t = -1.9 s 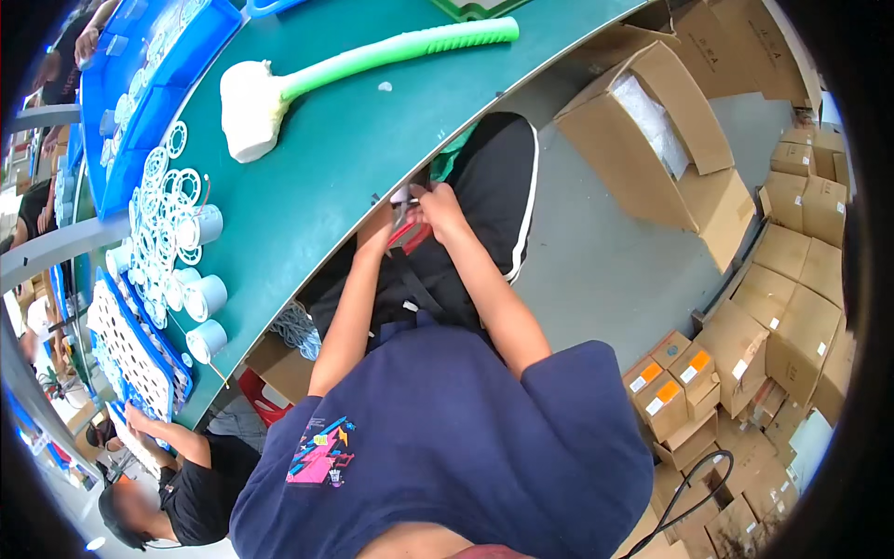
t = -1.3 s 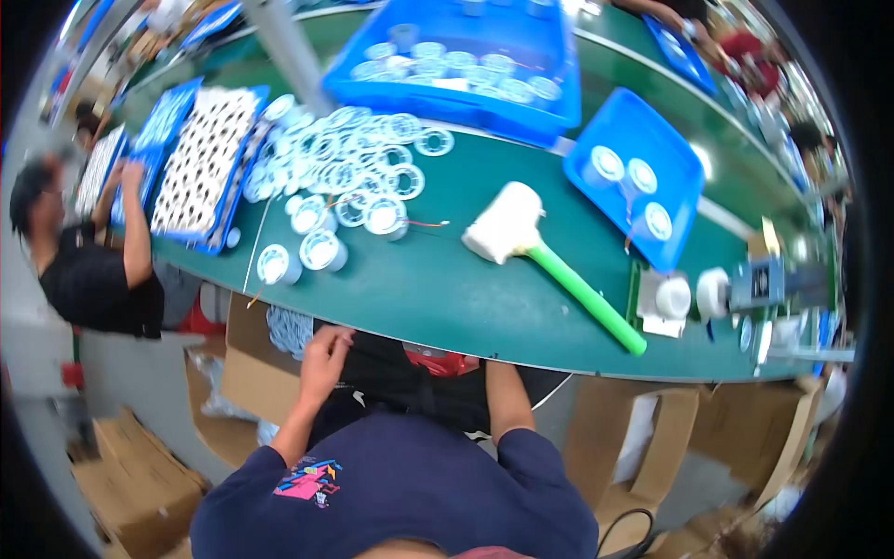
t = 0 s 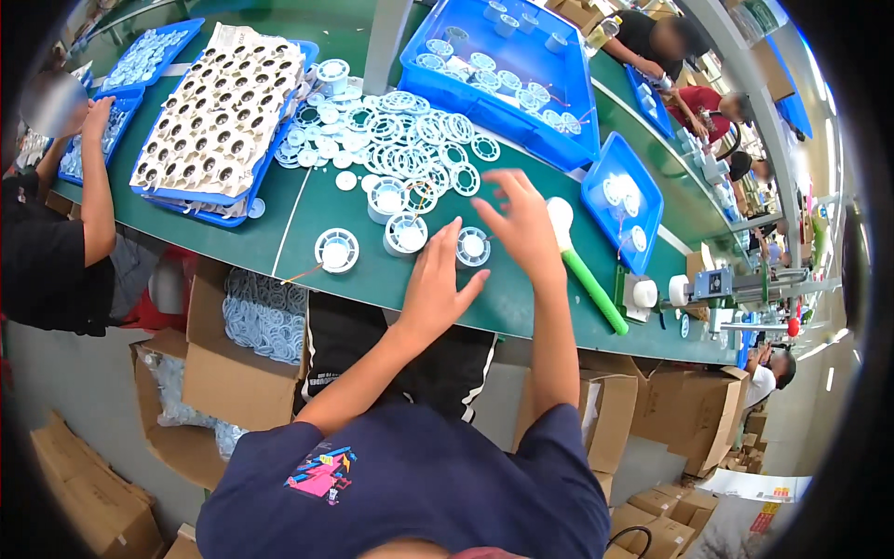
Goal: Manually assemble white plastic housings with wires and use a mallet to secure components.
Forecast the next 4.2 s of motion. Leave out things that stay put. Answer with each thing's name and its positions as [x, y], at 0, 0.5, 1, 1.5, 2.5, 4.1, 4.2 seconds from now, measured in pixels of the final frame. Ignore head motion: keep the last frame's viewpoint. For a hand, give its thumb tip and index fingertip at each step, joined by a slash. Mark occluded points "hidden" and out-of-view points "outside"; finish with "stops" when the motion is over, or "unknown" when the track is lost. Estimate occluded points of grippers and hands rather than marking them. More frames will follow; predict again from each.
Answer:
mallet with green handle and white wrapped head: [573, 259] [573, 259] [573, 259] [573, 259] [573, 259] [574, 298] [580, 302]
white plastic housing with wire: [472, 247] [470, 277] [463, 295] [469, 297] [471, 293] [486, 281] [487, 281]
pale blue slotted plastic ring: hidden [514, 272] [516, 278] [471, 295] [472, 292] [488, 280] [489, 280]
left hand: [481, 274]/[456, 219] [482, 302]/[465, 244] [466, 315]/[464, 260] [464, 313]/[463, 261] [483, 318]/[461, 271] [494, 303]/[471, 241] [493, 303]/[472, 240]
right hand: [474, 208]/[485, 179] [523, 268]/[520, 260] [508, 289]/[533, 266] [460, 313]/[488, 276] [465, 313]/[484, 276] [571, 305]/[559, 296] [574, 304]/[561, 295]

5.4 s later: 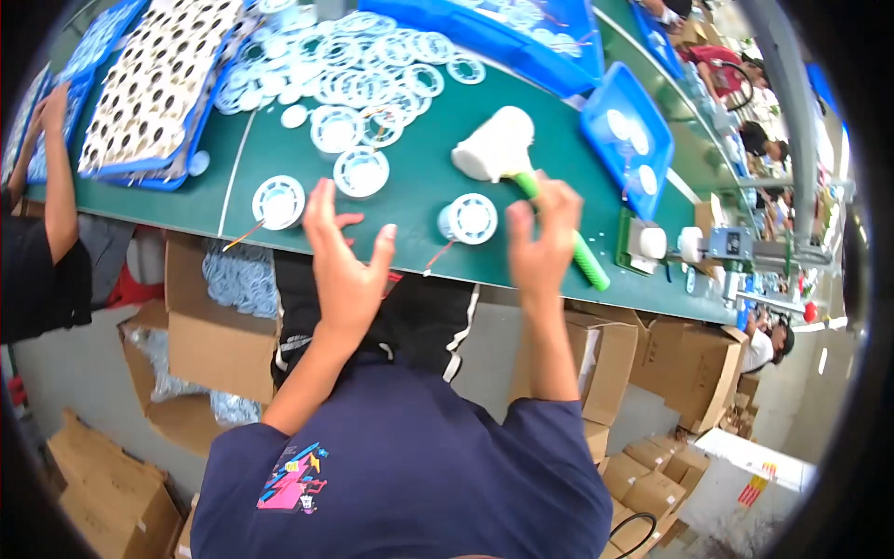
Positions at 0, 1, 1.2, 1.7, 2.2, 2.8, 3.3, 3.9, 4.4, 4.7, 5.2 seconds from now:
mallet with green handle and white wrapped head: [525, 179] [532, 185] [532, 185] [532, 185] [532, 185] [532, 185] [531, 185] [547, 245] [558, 245] [547, 198] [517, 165]
white plastic housing with wire: [360, 172] [404, 201] [403, 201] [403, 210] [421, 223] [423, 221] [436, 218] [435, 208] [441, 208] stops
pale blue slotted plastic ring: hidden hidden hidden [471, 125] [425, 222] [427, 219] [439, 216] [440, 206] [446, 206] stops
left hand: [391, 231]/[329, 179] [425, 216]/[408, 181] [425, 220]/[405, 178] [417, 240]/[395, 185] [430, 247]/[404, 192] [438, 251]/[409, 194] [450, 246]/[428, 191] [445, 240]/[422, 172] [445, 234]/[424, 168] [437, 228]/[417, 165] [432, 224]/[409, 165]
right hand: [501, 207]/[527, 175] [502, 127]/[504, 111] [437, 105]/[438, 90] [466, 153]/[481, 132] [408, 246]/[435, 190] [416, 247]/[430, 189] [529, 201]/[547, 175] [559, 252]/[542, 255] [557, 242]/[539, 239] [564, 199]/[550, 186] [531, 174]/[529, 151]

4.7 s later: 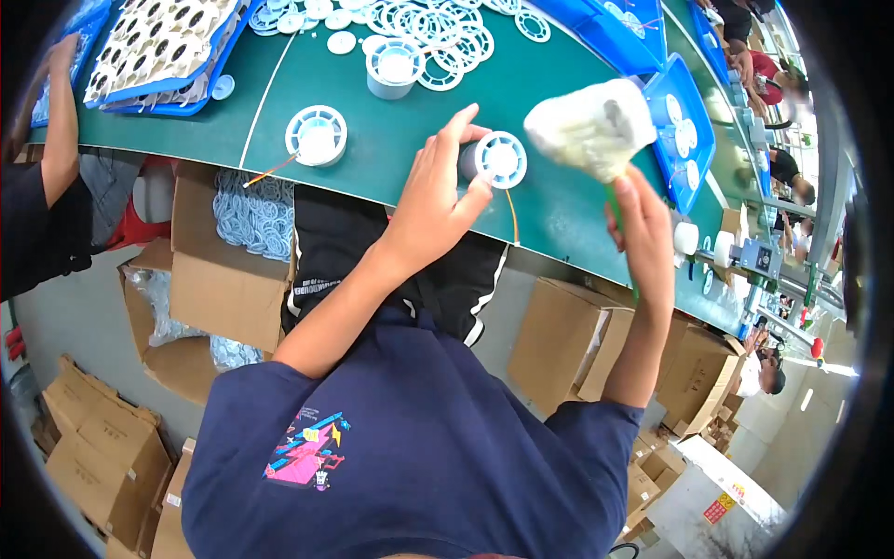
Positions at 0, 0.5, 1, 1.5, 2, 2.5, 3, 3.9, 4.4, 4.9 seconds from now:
mallet with green handle and white wrapped head: [609, 170] [589, 130] [583, 128] [583, 128] [583, 128] [583, 128] [583, 128] [583, 128] [583, 128] [584, 140]
white plastic housing with wire: [496, 161] [498, 159] [497, 161] [665, 112] hidden hidden hidden hidden hidden hidden
white plastic housing with wire: [316, 136] [316, 136] [316, 136] [372, 138] [392, 148] [389, 150] [399, 151] [462, 174] [466, 173] [471, 168]
pale blue slotted plastic ring: [500, 159] [503, 159] [500, 160] [668, 111] hidden hidden hidden hidden hidden hidden
pale blue slotted plastic ring: hidden hidden hidden hidden hidden [472, 47] [501, 164] [461, 175] [464, 173] [472, 168]
left hand: [486, 182]/[473, 111] [482, 177]/[465, 110] [362, 189]/[272, 147] [402, 162]/[360, 111] [412, 166]/[393, 125] [412, 172]/[397, 130] [409, 177]/[395, 137] [450, 205]/[431, 128] [475, 208]/[447, 139] [479, 202]/[462, 138]
right hand: [621, 175]/[604, 158] [593, 142]/[590, 118] [471, 188]/[508, 139] [663, 109]/[682, 112] [394, 46]/[394, 27] [466, 61]/[462, 47] [517, 165]/[519, 170] [438, 203]/[472, 144] [442, 204]/[472, 143] [579, 157]/[591, 134]

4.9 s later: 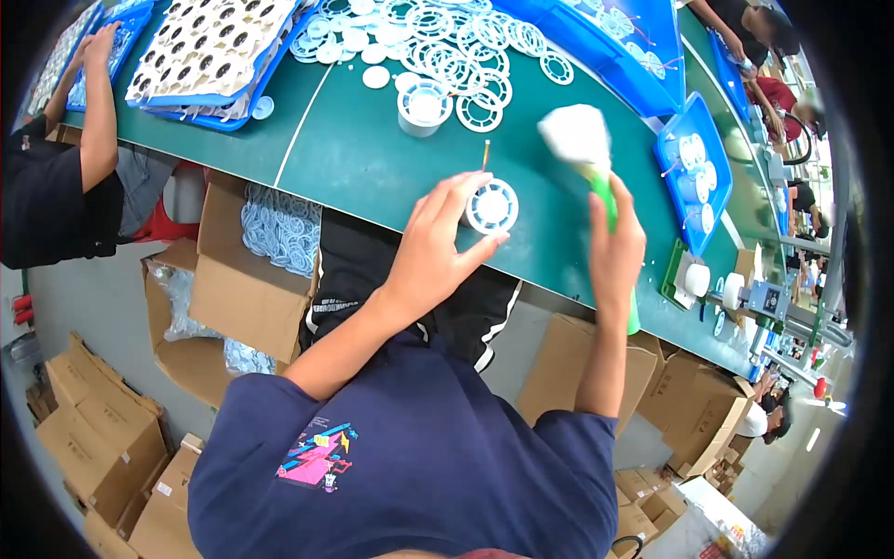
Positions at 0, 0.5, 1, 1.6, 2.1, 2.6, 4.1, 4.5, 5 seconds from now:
mallet with green handle and white wrapped head: [598, 182] [592, 259] [599, 274] [592, 235] [585, 189] [588, 180] stops
white plastic housing with wire: [423, 108] [423, 108] [423, 108] [423, 108] [423, 108] [420, 107] [436, 165] [456, 190] [464, 199]
pale blue slotted plastic ring: [490, 205] [492, 200] [491, 203] [491, 196] [493, 193] [487, 188] hidden hidden hidden
pale blue slotted plastic ring: hidden hidden hidden hidden hidden hidden [522, 160] [527, 218] [526, 231]
left hand: [495, 238]/[482, 177] [499, 242]/[473, 161] [492, 236]/[469, 154] [486, 229]/[463, 150] [480, 219]/[458, 148] [433, 127]/[410, 83] [448, 194]/[426, 136] [471, 221]/[444, 152] [471, 233]/[455, 167]
right hand: [593, 197]/[607, 175] [602, 269]/[583, 256] [604, 272]/[583, 259] [605, 240]/[589, 222] [581, 197]/[582, 171] [464, 220]/[495, 181] [537, 173]/[544, 173] [520, 243]/[559, 204] [516, 249]/[559, 204]

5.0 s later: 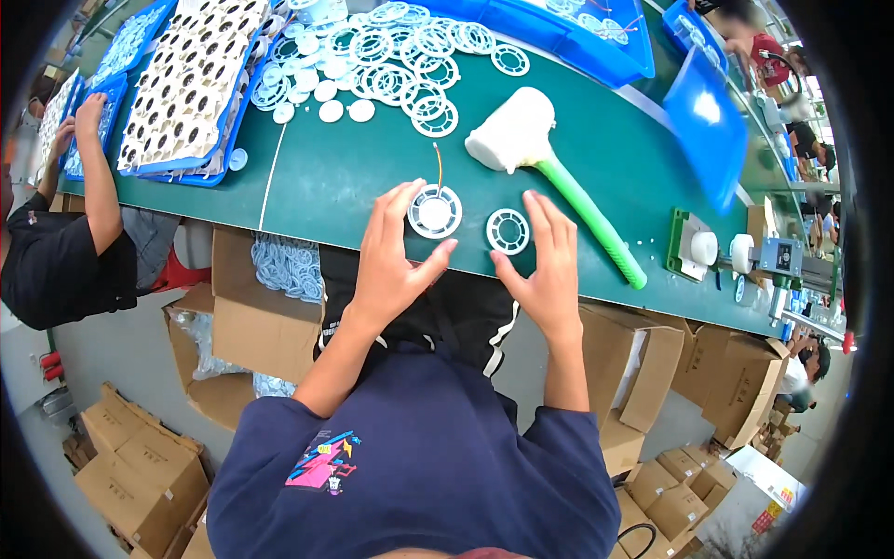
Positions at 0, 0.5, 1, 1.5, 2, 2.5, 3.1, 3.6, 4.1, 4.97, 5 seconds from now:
mallet with green handle and white wrapped head: [548, 166] [548, 166] [548, 166] [548, 166] [576, 176] [555, 190] [572, 201] [579, 215] [608, 263] [590, 230] [591, 231]
white plastic housing with wire: [434, 211] [452, 224] [457, 218] [462, 218] [465, 215] [464, 217] [464, 220] [465, 219] [466, 214] [449, 206] [451, 207]
pale blue slotted plastic ring: [507, 231] [453, 223] [458, 217] [462, 217] [466, 215] [465, 217] [465, 220] [466, 219] [469, 212] [449, 204] [452, 206]
left hand: [450, 242]/[418, 182] [459, 245]/[424, 185] [463, 240]/[430, 186] [475, 240]/[440, 192] [477, 245]/[449, 191] [474, 250]/[454, 190] [472, 252]/[455, 192] [472, 252]/[456, 189] [467, 248]/[441, 173] [458, 236]/[422, 166] [456, 236]/[422, 166]
right hand: [502, 250]/[535, 197] [435, 251]/[476, 202] [434, 236]/[475, 196] [436, 237]/[480, 197] [577, 201]/[594, 174] [562, 212]/[577, 192] [574, 223]/[586, 203] [583, 241]/[586, 222] [600, 278]/[590, 256] [578, 254]/[582, 225] [576, 253]/[580, 223]

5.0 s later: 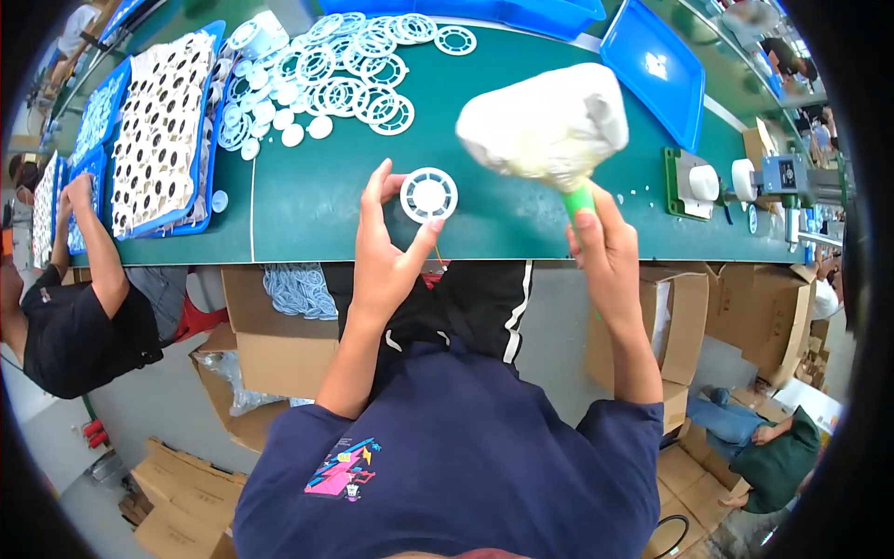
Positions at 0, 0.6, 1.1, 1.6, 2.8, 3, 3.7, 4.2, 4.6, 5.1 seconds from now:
mallet with green handle and white wrapped head: [573, 187] [510, 158] [553, 163] [542, 158] [542, 158] [542, 158] [542, 158] [542, 158] [609, 149] [609, 146]
white plastic housing with wire: [427, 196] [431, 191] [572, 85] [630, 50] stops
pale blue slotted plastic ring: [429, 194] [434, 191] [583, 84] [636, 45] stops
bunch of four white plastic housings with wires: hidden hidden hidden hidden outside outside outside outside [474, 145] [446, 163]
left hand: [437, 223]/[387, 162] [432, 218]/[379, 152] [569, 120]/[571, 50] [627, 41]/[622, 7] outside outside outside outside [445, 178]/[490, 147] [426, 234]/[406, 189]
right hand: [562, 214]/[562, 181] [523, 187]/[527, 146] [536, 175]/[556, 154] [539, 175]/[556, 159] [538, 175]/[559, 159] [539, 176]/[560, 159] [539, 171]/[561, 158] [549, 174]/[570, 160] [610, 170]/[628, 165] [491, 61]/[488, 43]

